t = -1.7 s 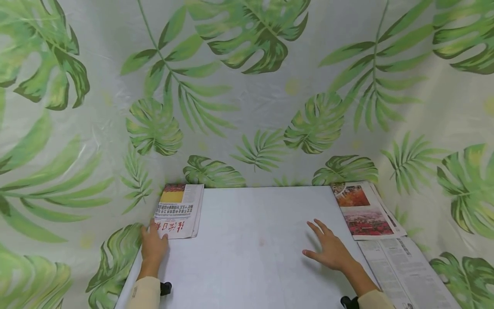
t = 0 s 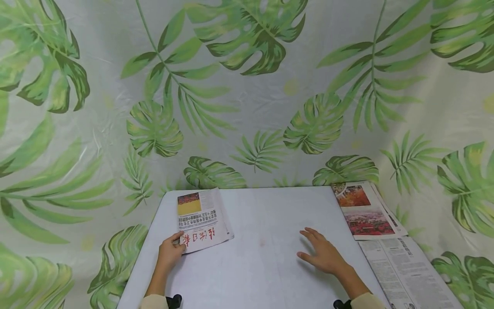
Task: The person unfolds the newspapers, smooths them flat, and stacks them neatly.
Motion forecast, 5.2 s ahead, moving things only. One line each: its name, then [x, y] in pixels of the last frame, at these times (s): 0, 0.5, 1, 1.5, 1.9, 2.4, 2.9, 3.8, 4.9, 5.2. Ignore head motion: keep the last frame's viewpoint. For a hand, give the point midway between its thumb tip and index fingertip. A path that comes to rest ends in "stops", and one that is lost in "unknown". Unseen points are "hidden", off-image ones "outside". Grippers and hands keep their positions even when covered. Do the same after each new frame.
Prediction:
newspaper with red masthead: [203, 219] [216, 223] [230, 225] [241, 227] [247, 230] [252, 232] stops
left hand: [188, 237] [199, 240] [212, 240] [223, 241] [229, 243] [234, 246] [233, 246] [267, 251] [277, 251] [276, 252]
right hand: [301, 240] [298, 242] [294, 244] [290, 246] [283, 248] [282, 250] [282, 253] stops

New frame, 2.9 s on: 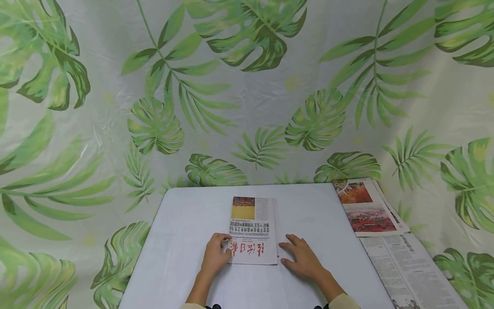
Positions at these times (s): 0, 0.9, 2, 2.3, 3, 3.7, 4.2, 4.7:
left hand: [234, 243] [269, 248] [278, 248] [278, 249] [276, 243] [266, 239] [254, 235] [245, 233]

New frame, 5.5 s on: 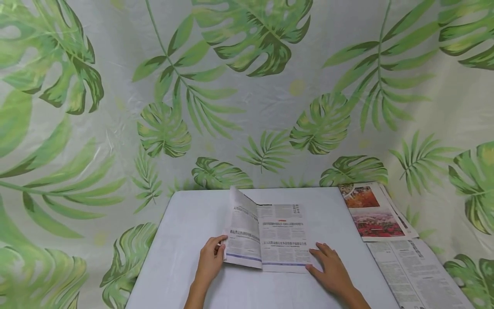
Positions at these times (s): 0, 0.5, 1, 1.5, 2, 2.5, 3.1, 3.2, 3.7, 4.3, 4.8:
left hand: [230, 239] [220, 245] [218, 250] [217, 253] [217, 254] [220, 258] [221, 258] [220, 257] [220, 255] [220, 246] [220, 242]
right hand: [309, 255] [312, 257] [314, 257] [314, 260] [313, 260] [316, 258] [317, 258] [318, 258] [320, 256] [324, 253] [318, 246]

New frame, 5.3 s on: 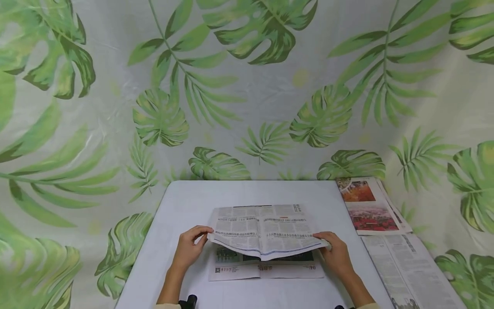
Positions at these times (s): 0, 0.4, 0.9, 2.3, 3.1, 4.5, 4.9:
left hand: [215, 232] [213, 230] [211, 223] [214, 214] [216, 216] [220, 208] [222, 210]
right hand: [318, 238] [320, 236] [322, 234] [319, 231] [316, 228] stops

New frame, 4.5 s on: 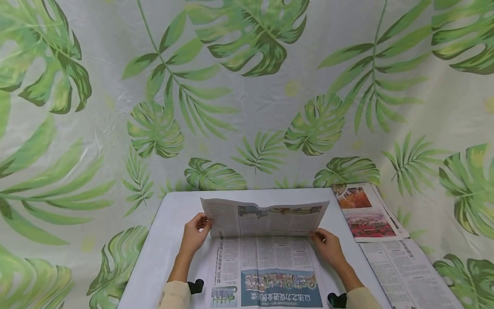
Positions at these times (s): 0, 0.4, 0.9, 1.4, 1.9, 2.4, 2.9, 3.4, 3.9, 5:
left hand: [217, 218] [219, 220] [218, 221] [217, 224] [217, 226] [217, 225] [217, 224] [219, 230] [221, 234] [222, 236]

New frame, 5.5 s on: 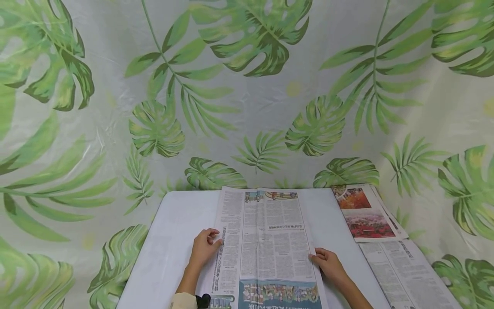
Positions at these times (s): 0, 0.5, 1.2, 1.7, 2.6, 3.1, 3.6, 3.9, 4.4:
left hand: [224, 235] [238, 238] [258, 243] [275, 245] [298, 247] [302, 248] [300, 248] [297, 249] [289, 242]
right hand: [312, 251] [314, 249] [313, 252] [310, 249] [303, 252] [301, 253] [304, 250] [304, 252] [304, 255]

